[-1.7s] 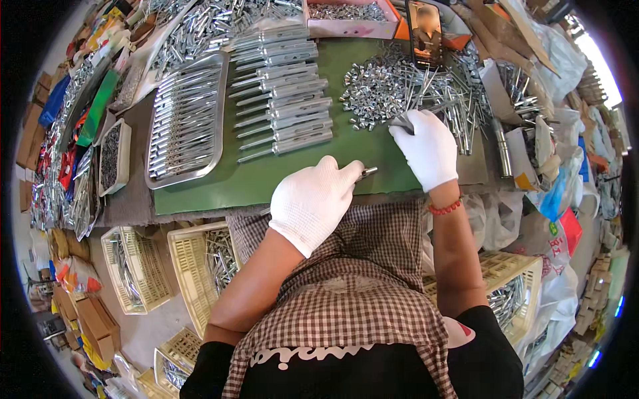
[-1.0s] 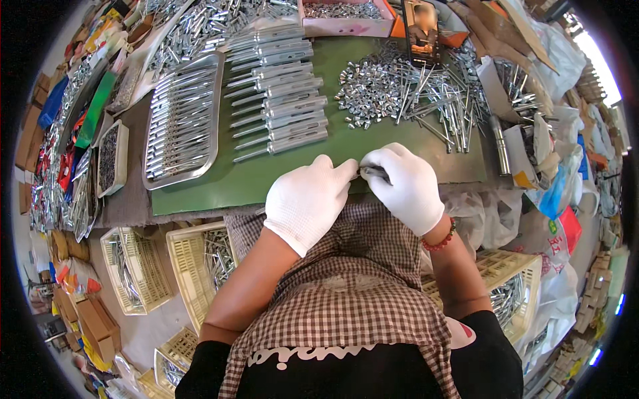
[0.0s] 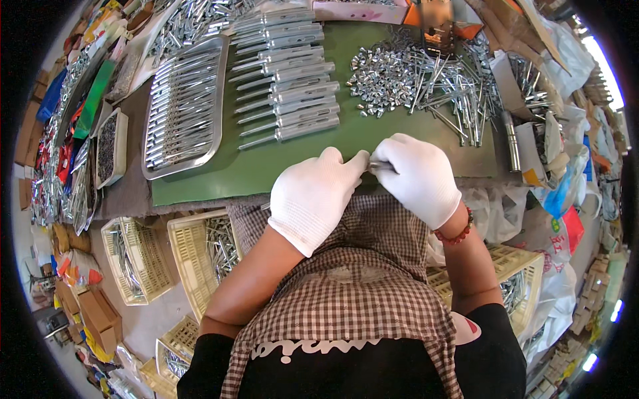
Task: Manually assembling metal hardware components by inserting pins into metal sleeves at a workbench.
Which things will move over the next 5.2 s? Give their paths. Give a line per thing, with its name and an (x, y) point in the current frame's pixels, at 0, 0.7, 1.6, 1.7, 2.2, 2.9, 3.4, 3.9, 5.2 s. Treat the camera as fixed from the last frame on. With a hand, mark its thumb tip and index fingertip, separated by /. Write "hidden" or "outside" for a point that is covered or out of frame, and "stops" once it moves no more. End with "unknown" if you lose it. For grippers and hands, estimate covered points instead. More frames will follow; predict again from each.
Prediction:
small dark metal hand tool: (381, 166) (397, 144) (423, 151) (424, 151) (436, 154) (430, 152) (433, 148) hidden (414, 165)
left hand: (350, 178)/(360, 158) (354, 174)/(355, 165) (245, 225)/(243, 214) (266, 210)/(266, 198) (384, 93)/(377, 91) (388, 82)/(382, 76) (371, 55)/(378, 60) (153, 123)/(154, 118) (357, 153)/(361, 147)
right hand: (375, 165)/(381, 162) (421, 108)/(391, 146) (442, 126)/(426, 138) (436, 130)/(422, 139) (415, 149)/(406, 151) (409, 150)/(403, 151) (413, 144)/(405, 146) (423, 139)/(415, 145) (396, 152)/(398, 155)

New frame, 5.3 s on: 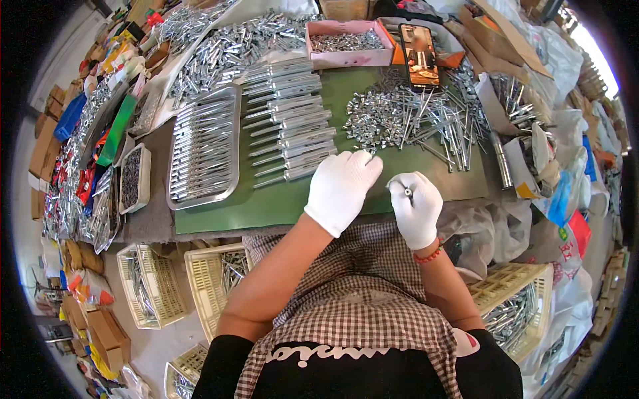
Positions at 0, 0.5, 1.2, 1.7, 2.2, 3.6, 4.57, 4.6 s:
metal sleeve with protruding pin: (295, 175) (304, 171) (311, 188) (337, 210) (338, 211) (329, 213) (338, 213) (337, 213)
small dark metal hand tool: (408, 194) (406, 195) (395, 182) (391, 189) (395, 187) (389, 188) (386, 160) (384, 162)
left hand: (367, 178)/(372, 171) (316, 176)/(310, 164) (329, 197)/(327, 180) (347, 211)/(358, 189) (355, 209)/(366, 188) (349, 204)/(359, 190) (358, 207)/(363, 197) (358, 206)/(363, 197)
right hand: (392, 184)/(394, 186) (393, 186)/(391, 187) (388, 185)/(379, 175) (382, 195)/(382, 195) (381, 199)/(380, 189) (379, 195)/(378, 185) (382, 162)/(382, 156) (383, 164)/(383, 157)

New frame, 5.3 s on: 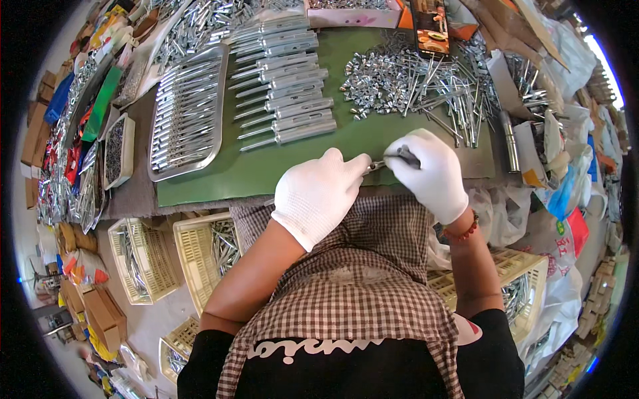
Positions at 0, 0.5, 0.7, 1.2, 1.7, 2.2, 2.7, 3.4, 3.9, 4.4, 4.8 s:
metal sleeve with protruding pin: (332, 186) (328, 188) (328, 187) (327, 186) (326, 187) (327, 187) (330, 176) (333, 170) (333, 171) (310, 148) (309, 143)
small dark metal hand tool: (407, 157) (389, 168) (388, 168) (402, 154) (408, 143) (412, 147) (395, 163) (390, 142) (415, 136) (476, 123) (470, 123)
thin metal pin with thick head: hidden hidden hidden hidden hidden hidden hidden hidden (380, 145) (421, 128) (428, 135)
left hand: (355, 177)/(360, 168) (356, 177)/(362, 165) (356, 178)/(362, 166) (358, 179)/(365, 161) (360, 180)/(364, 168) (364, 178)/(360, 170) (363, 163)/(360, 154) (364, 158)/(363, 147) (364, 160)/(369, 142) (365, 138)/(382, 118) (417, 142)/(420, 134)
right hand: (393, 159)/(394, 152) (381, 169)/(383, 165) (381, 169)/(385, 166) (389, 152)/(393, 153) (430, 113)/(395, 146) (436, 124)/(400, 152) (385, 157)/(382, 149) (383, 143)/(383, 138) (398, 134)/(392, 134) (456, 112)/(447, 111) (449, 114)/(442, 116)

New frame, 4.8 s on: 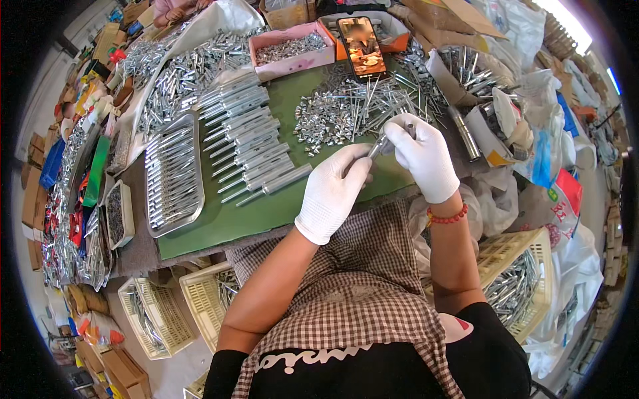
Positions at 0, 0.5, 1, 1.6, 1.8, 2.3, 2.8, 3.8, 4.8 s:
small dark metal hand tool: (409, 130) (384, 161) (409, 160) (403, 136) (416, 134) (401, 146) (390, 166) (383, 145) (539, 197)
thin metal pin with thick head: (373, 153) (340, 139) (354, 152) (354, 140) (350, 138) (348, 139) (347, 139) (350, 146) (527, 177)
long steel nail: hidden hidden hidden (388, 135) (400, 124) (383, 139) (365, 151) hidden hidden
left hand: (364, 162)/(369, 154) (341, 146)/(342, 143) (345, 157)/(344, 144) (341, 153)/(346, 144) (337, 149)/(343, 142) (335, 151)/(340, 146) (336, 151)/(338, 143) (339, 156)/(342, 149) (339, 170)/(342, 157)
right hand: (388, 128)/(382, 132) (357, 164)/(360, 159) (388, 158)/(385, 158) (400, 140)/(405, 137) (413, 137)/(414, 132) (383, 143)/(382, 138) (375, 160)/(376, 158) (380, 138)/(374, 127) (530, 182)/(532, 180)

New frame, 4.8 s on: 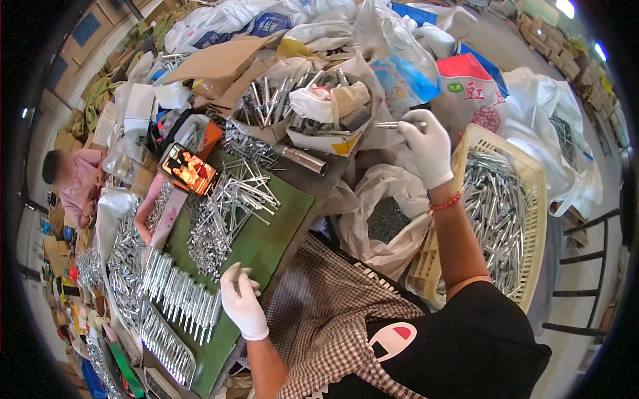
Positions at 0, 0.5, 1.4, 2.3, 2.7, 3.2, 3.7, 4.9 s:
metal sleeve with protruding pin: (214, 314) (214, 314) (217, 323) (256, 379) (260, 377) (235, 358) (242, 338) (228, 336)
small dark metal hand tool: (420, 126) (356, 186) (243, 288) hidden hidden hidden (233, 291) (246, 293)
thin metal pin with thick head: (391, 125) hidden hidden hidden hidden (161, 326) (228, 298) hidden
left hand: (242, 276)/(238, 264) (253, 272)/(250, 263) (225, 319)/(214, 319) (261, 373)/(253, 371) (267, 377)/(260, 373) (245, 355)/(235, 350) (253, 332)/(241, 326) (237, 334)/(231, 321)
right hand: (398, 126)/(400, 121) (387, 62)/(386, 57) (243, 291)/(247, 285) (155, 336)/(155, 328) (150, 332)/(153, 331) (160, 334)/(151, 318) (231, 303)/(219, 292) (243, 308)/(230, 303)

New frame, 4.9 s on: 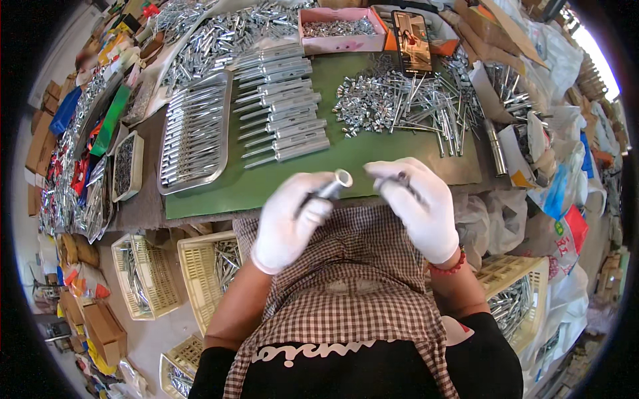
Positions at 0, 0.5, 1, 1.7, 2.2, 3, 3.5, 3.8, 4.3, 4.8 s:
small dark metal hand tool: (404, 183) (391, 167) (392, 173) (390, 94) (382, 96) (376, 181) (385, 159) (387, 123) (376, 124) (406, 124)
left hand: (333, 202)/(329, 181) (346, 198)/(346, 174) (341, 193)/(359, 176) (344, 189)/(352, 181) stops
right hand: (380, 190)/(370, 170) (385, 169)/(367, 173) (379, 178)/(380, 184) (388, 97)/(389, 93) (381, 102)/(388, 97) (372, 183)/(374, 176) (373, 163)/(375, 155) (382, 128)/(380, 122) (376, 127)/(381, 126) (402, 125)/(408, 122)

